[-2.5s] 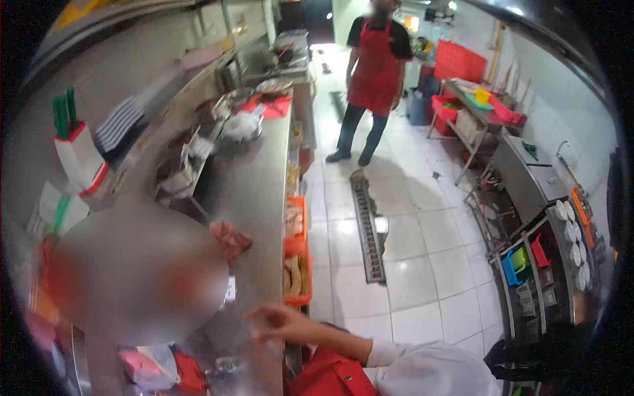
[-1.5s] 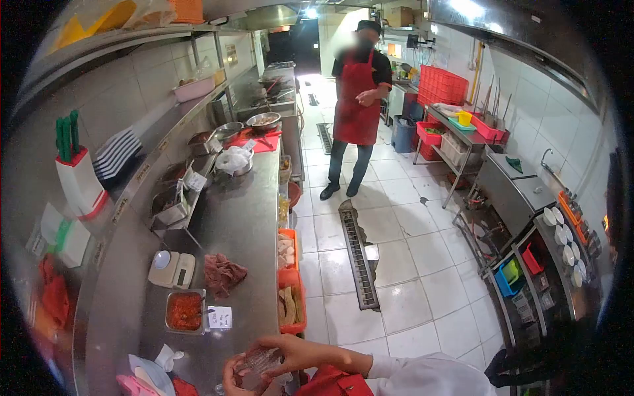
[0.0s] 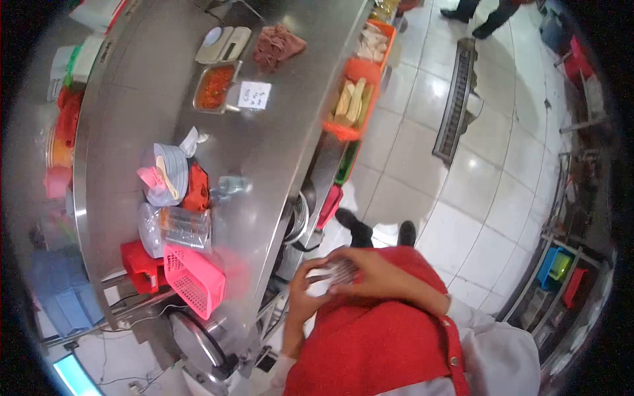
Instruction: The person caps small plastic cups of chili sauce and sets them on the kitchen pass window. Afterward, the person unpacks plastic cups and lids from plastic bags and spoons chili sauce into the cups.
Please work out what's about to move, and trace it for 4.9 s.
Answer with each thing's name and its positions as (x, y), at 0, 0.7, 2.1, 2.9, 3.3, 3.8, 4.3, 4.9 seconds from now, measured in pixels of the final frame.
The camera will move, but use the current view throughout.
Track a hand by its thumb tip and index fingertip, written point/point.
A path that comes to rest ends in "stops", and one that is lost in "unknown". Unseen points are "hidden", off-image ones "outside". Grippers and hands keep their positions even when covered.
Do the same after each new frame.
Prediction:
stack of clear plastic lids: (335, 274) (426, 270) (390, 240) (397, 244) (398, 235) (237, 215) (228, 191) (201, 194)
left hand: (340, 291)/(322, 261) (419, 286)/(411, 261) (384, 255)/(382, 232) (292, 159)/(292, 160) (388, 224)/(398, 231) (236, 237)/(250, 228) (250, 190)/(230, 194) (216, 198)/(202, 198)
right hand: (336, 292)/(332, 261) (432, 282)/(427, 260) (382, 246)/(387, 231) (389, 250)/(394, 240) (393, 244)/(405, 221) (247, 228)/(227, 204) (219, 183)/(210, 195) (205, 196)/(190, 190)

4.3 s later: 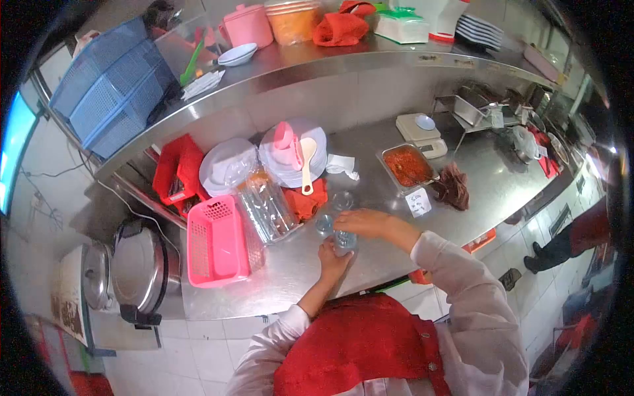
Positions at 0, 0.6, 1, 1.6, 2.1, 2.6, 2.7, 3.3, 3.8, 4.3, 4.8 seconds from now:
stack of clear plastic lids: (345, 239) (346, 225) (354, 212) (388, 210) (434, 207) (434, 206) (435, 207) (436, 207) (435, 206) stops
left hand: (353, 253)/(334, 237) (351, 243)/(333, 225) (351, 228)/(343, 193) (386, 258)/(378, 199) (421, 249)/(415, 194) (423, 242)/(417, 193) (422, 243)/(418, 194) (419, 255)/(418, 194) stops
right hand: (355, 231)/(338, 229) (356, 238)/(345, 216) (362, 244)/(364, 200) (389, 255)/(405, 195) (421, 248)/(440, 204) (416, 244)/(438, 196) (415, 243)/(436, 197) (416, 243)/(437, 197) (413, 240)/(432, 196) stops

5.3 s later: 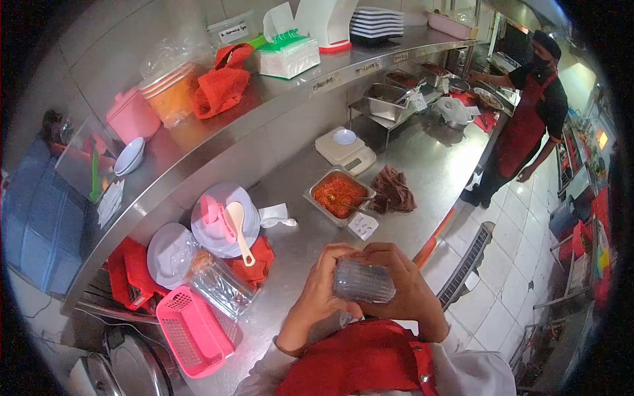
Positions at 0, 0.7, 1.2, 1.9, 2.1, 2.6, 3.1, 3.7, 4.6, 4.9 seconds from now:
stack of clear plastic lids: (363, 281) (358, 288) (307, 311) (257, 334) (257, 334) (257, 334) (257, 334) (257, 334) (257, 334) hidden
clear plastic bag of cups with orange label: (219, 282) (219, 282) (219, 282) (219, 282) (217, 281) (215, 300) (242, 320) (252, 311) (251, 307) (255, 336)
left hand: (367, 320)/(350, 250) (365, 322)/(346, 255) (327, 328)/(309, 276) (239, 308)/(255, 302) (212, 285)/(197, 298) (227, 309)/(202, 300) (254, 331)/(228, 318) (246, 332)/(224, 319) (235, 336)/(217, 314) (241, 359)/(229, 327)
right hand: (358, 303)/(364, 258) (357, 310)/(356, 263) (318, 324)/(306, 285) (292, 314)/(285, 296) (290, 300)/(283, 281) (184, 287)/(182, 281) (239, 327)/(227, 316) (207, 337)/(207, 307) (283, 263)/(288, 252) (281, 326)/(263, 316)

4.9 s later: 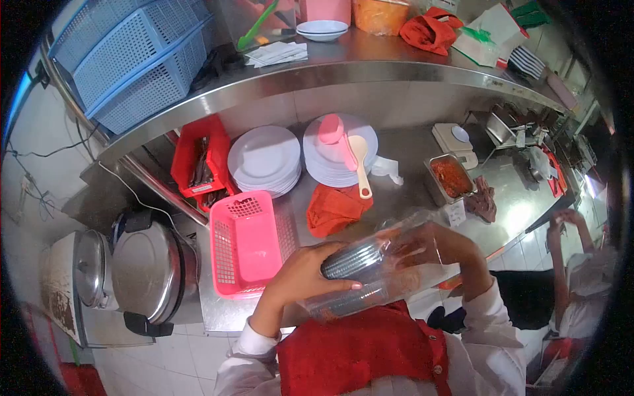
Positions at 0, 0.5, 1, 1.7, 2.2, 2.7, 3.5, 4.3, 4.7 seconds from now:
clear plastic bag of cups with orange label: (365, 267) (367, 275) (372, 272) (362, 236) (371, 243) (377, 258) (367, 237) (351, 224) (344, 222)
short stack of clear plastic cups: hidden hidden (403, 262) (484, 171) hidden hidden hidden (429, 245) (429, 245)
short stack of clear plastic cups: hidden hidden hidden hidden hidden (399, 256) (427, 220) (484, 197) (453, 211)
left hand: (356, 286)/(346, 247) (364, 294)/(347, 263) (362, 292)/(350, 254) (334, 269)/(316, 240) (347, 273)/(335, 239) (367, 281)/(351, 248) (341, 268)/(320, 237) (330, 258)/(304, 233) (324, 259)/(298, 234)
right hand: (407, 263)/(391, 247) (382, 288)/(373, 248) (387, 283)/(375, 245) (464, 197)/(480, 154) (445, 212)/(448, 198) (387, 280)/(376, 239) (424, 250)/(426, 193) (471, 211)/(505, 177) (453, 223)/(454, 202)

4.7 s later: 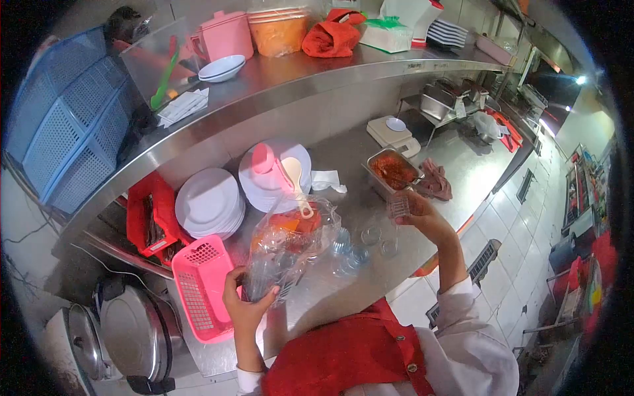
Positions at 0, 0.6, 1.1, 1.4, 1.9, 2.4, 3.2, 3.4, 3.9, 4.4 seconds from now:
clear plastic bag of cups with orange label: (285, 249) (315, 267) (315, 271) (314, 272) (263, 272) (307, 227) outside outside (438, 3) (433, 12)
short stack of clear plastic cups: (398, 205) hidden hidden hidden (372, 227) stops
left hand: (277, 288)/(247, 271) (308, 289)/(285, 267) (311, 293)/(288, 268) (309, 292)/(288, 270) (265, 298)/(240, 288) (299, 260)/(256, 234) outside (499, 34)/(465, 20) (454, 51)/(441, 22) (424, 50)/(408, 30)
right hand: (397, 219)/(394, 198) (354, 244)/(347, 236) (322, 282)/(309, 256) (315, 285)/(305, 263) (380, 218)/(393, 203) (367, 225)/(377, 202) (478, 143)/(494, 99) (463, 80)/(485, 55) (424, 47)/(434, 34) (436, 52)/(447, 39)

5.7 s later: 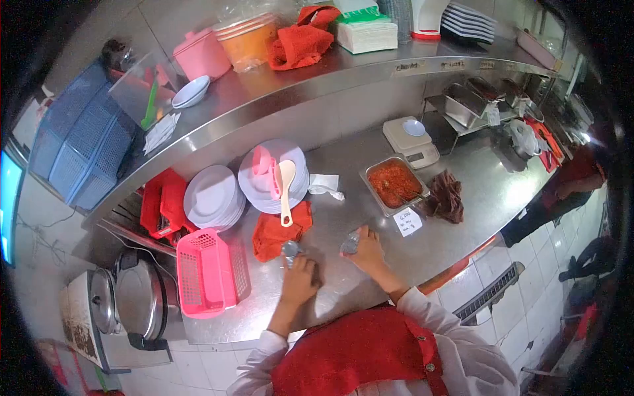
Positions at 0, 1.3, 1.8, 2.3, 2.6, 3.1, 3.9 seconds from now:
stack of clear plastic lids: (294, 259) (272, 267) stops
small clear plastic cup: hidden hidden (323, 256) (308, 264) (310, 256) (324, 234) (326, 225)
metal spoon: hidden hidden hidden hidden hidden (405, 194) (397, 176)
left hand: (319, 280)/(315, 263) (326, 243)/(323, 229) (325, 260)/(322, 243) (326, 272)/(314, 258) (311, 264)/(313, 246) (332, 241)/(327, 225) (333, 230)/(327, 217)
right hand: (344, 251)/(361, 229) (322, 252)/(322, 246) (338, 262)/(334, 256) (336, 239)/(337, 237) (339, 235)/(340, 234) (411, 199)/(413, 199) (413, 185)/(414, 186)

